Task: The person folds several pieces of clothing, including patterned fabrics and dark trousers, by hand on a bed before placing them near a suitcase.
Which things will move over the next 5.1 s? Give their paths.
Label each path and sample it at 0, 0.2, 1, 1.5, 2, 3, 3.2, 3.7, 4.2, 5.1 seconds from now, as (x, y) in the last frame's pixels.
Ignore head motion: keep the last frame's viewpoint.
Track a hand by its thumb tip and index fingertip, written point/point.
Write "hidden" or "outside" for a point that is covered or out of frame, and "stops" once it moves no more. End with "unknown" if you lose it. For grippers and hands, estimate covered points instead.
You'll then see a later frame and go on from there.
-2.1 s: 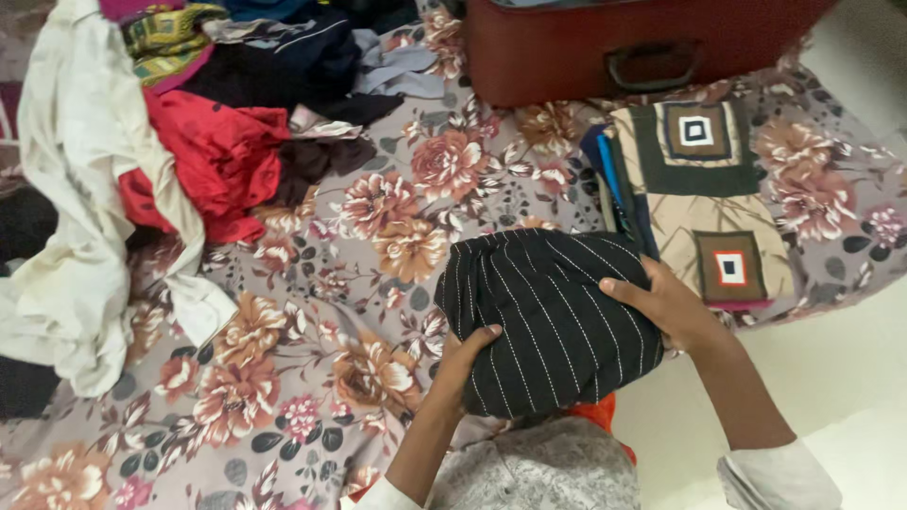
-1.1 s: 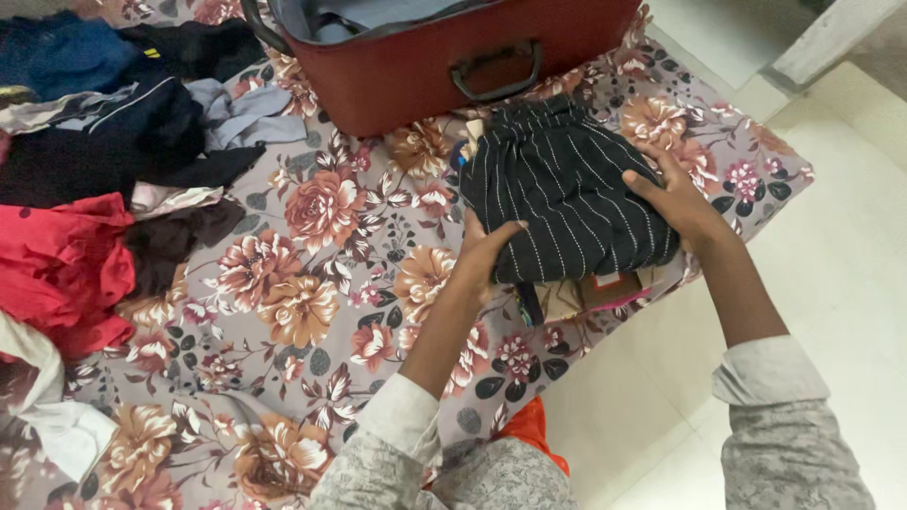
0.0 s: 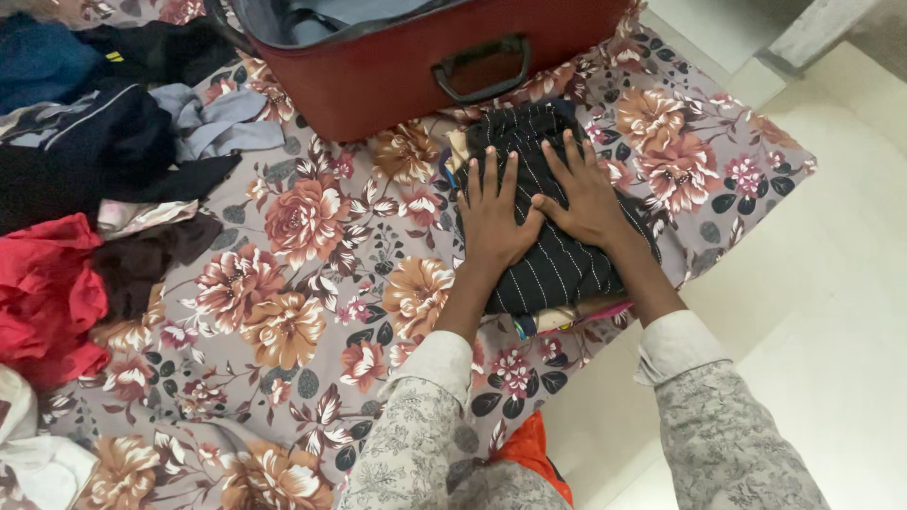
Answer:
navy trousers with white piping: (113, 130) (113, 130) (113, 130) (113, 130) (113, 130) (113, 130) (113, 130) (89, 155) (51, 214) (249, 294)
left hand: (539, 205)/(513, 154) (538, 204)/(513, 153) (538, 204)/(511, 154) (538, 207)/(511, 155) (529, 206)/(509, 157) (156, 185)/(118, 151) (140, 168)/(104, 138) (141, 158)/(101, 134) (48, 216)/outside (246, 342)/(288, 311)
right hand: (533, 202)/(547, 145) (533, 199)/(546, 145) (532, 195)/(546, 140) (536, 193)/(547, 145) (537, 195)/(543, 152) (168, 182)/(125, 144) (144, 168)/(107, 132) (139, 160)/(120, 138) (27, 175)/outside outside

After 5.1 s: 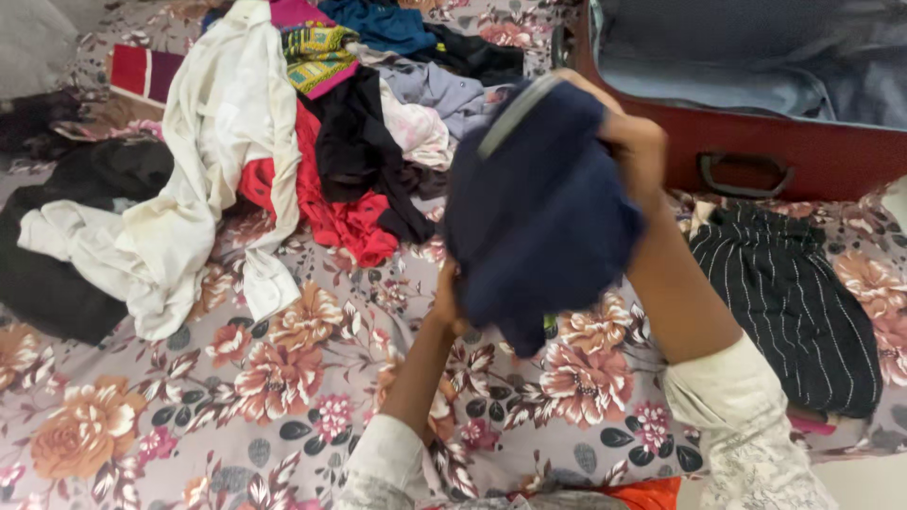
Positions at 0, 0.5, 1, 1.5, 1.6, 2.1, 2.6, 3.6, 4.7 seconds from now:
navy trousers with white piping: (539, 213) (448, 314) (486, 317) (479, 310) (483, 310) (401, 260) (406, 220) (554, 437) (368, 327)
left hand: (451, 265)/(483, 261) (374, 283)/(376, 262) (449, 333)/(427, 269) (298, 316)/(274, 288) (289, 317)/(268, 287) (124, 202)/(102, 188) (5, 185)/outside (545, 499)/(550, 416) (342, 369)/(334, 366)
right hand: (566, 138)/(548, 122) (558, 289)/(550, 272) (528, 279)/(525, 264) (659, 250)/(641, 229) (670, 250)/(653, 226) (621, 201)/(618, 182) (692, 167)/(687, 126) (701, 445)/(676, 420) (622, 306)/(608, 290)

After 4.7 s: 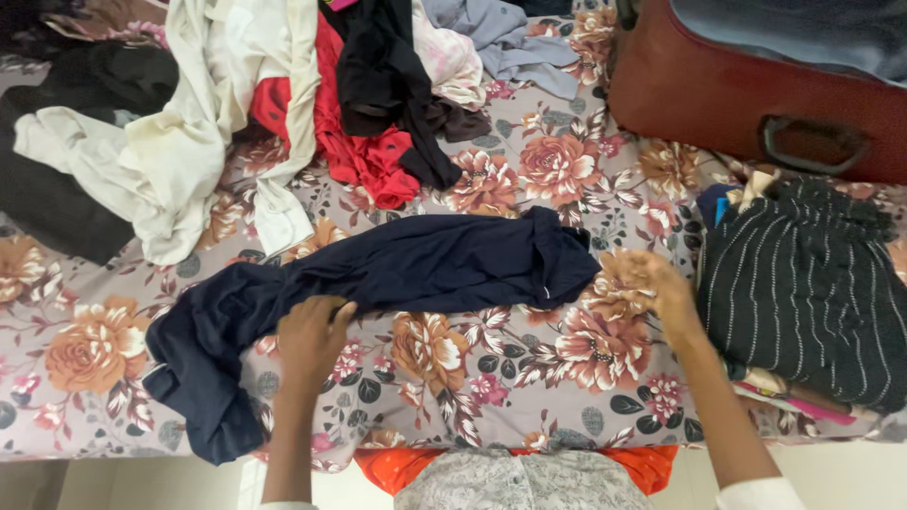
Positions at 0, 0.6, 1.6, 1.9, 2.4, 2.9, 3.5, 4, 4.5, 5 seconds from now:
navy trousers with white piping: (380, 269) (380, 272) (441, 273) (439, 269) (455, 270) (469, 279) (460, 270) (454, 276) (466, 279) (473, 293)
left hand: (351, 309)/(343, 305) (498, 261)/(486, 241) (591, 198)/(572, 178) (608, 174)/(599, 161) (636, 193)/(626, 170) (522, 204)/(510, 189) (356, 297)/(334, 265) (243, 352)/(212, 317) (289, 268)/(287, 261) (341, 307)/(314, 279)
right hand: (644, 272)/(629, 254) (595, 285)/(597, 280) (621, 431)/(602, 410) (638, 403)/(634, 400) (641, 421)/(643, 420) (618, 405)/(664, 384) (492, 328)/(497, 288) (479, 329)/(480, 320) (589, 214)/(605, 180) (645, 260)/(639, 234)

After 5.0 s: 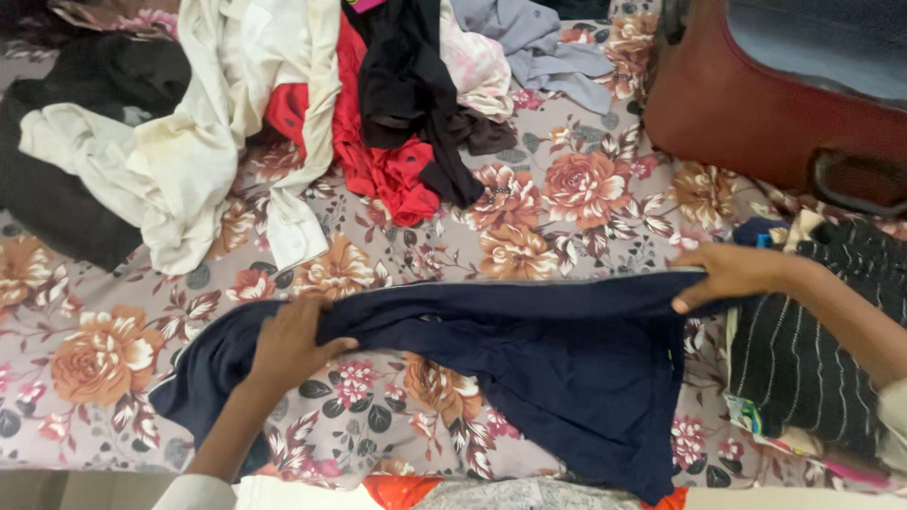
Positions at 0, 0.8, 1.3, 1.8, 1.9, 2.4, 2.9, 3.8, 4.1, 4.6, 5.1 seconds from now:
navy trousers with white piping: (489, 333) (504, 271) (478, 284) (494, 349) (491, 350) (493, 347) (504, 307) (492, 308) stops
left hand: (348, 343)/(321, 312) (304, 221)/(301, 224) (281, 339)/(279, 315) (309, 331)/(263, 298) (308, 335)/(267, 304) (283, 280)/(284, 291) (279, 242)/(266, 240) (245, 285)/(217, 286) (220, 304)/(215, 309) (88, 337)/(90, 335) (178, 385)/(159, 369)
right hand: (676, 307)/(670, 274) (692, 179)/(705, 170) (721, 336)/(736, 315) (593, 276)/(600, 249) (594, 272)/(606, 230) (644, 257)/(649, 243) (703, 216)/(702, 218) (629, 218)/(656, 205) (629, 220)/(656, 207) (632, 219)/(658, 209) (592, 216)/(602, 193)

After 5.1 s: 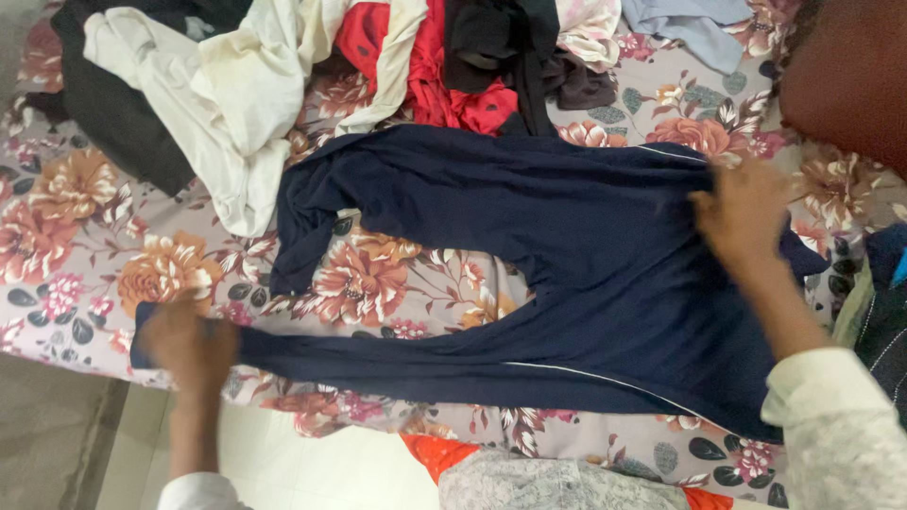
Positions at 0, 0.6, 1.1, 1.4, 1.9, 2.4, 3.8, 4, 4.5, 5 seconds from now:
navy trousers with white piping: (553, 283) (527, 279) (523, 290) (515, 290) (525, 289) (522, 291) (513, 285) stops
left hand: (222, 317)/(205, 300) (365, 337)/(356, 329) (377, 411)/(380, 386) (373, 462)/(347, 456) (241, 357)/(203, 351) (217, 343)/(195, 343) (217, 233)/(227, 219) (160, 224)/(151, 203) (265, 194)/(251, 189) (341, 248)/(322, 225)
right hand: (694, 197)/(713, 171) (501, 293)/(497, 289) (499, 285)/(507, 284) (497, 291)/(500, 282) (392, 339)/(389, 310) (380, 330)/(382, 310) (459, 261)/(456, 226) (459, 261)/(456, 227) (457, 259)/(455, 224) (466, 257)/(461, 235)

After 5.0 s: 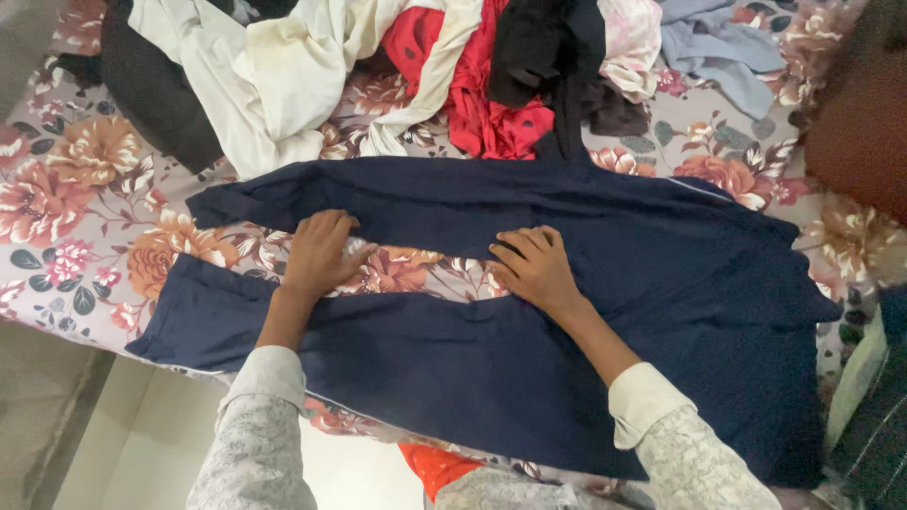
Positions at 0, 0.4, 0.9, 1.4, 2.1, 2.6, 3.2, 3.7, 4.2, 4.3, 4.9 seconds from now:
navy trousers with white piping: (531, 297) (526, 301) (515, 314) (513, 308) (507, 312) (511, 302) stops
left hand: (372, 247)/(355, 223) (311, 259)/(316, 235) (270, 299)/(268, 290) (243, 220)/(229, 197) (303, 219)/(282, 182) (311, 219)/(316, 176) (351, 204)/(323, 165) (350, 198)/(323, 165) (348, 194)/(320, 165) (347, 196)/(319, 166) (347, 185)/(318, 156)
right hand: (495, 268)/(493, 245) (492, 293)/(483, 278) (487, 301)/(493, 298) (492, 305)/(498, 290) (494, 313)/(503, 287) (591, 207)/(583, 207) (664, 216)/(698, 178) (668, 213)/(703, 176) (670, 214)/(707, 177) (669, 214)/(705, 177) (670, 206)/(707, 174)

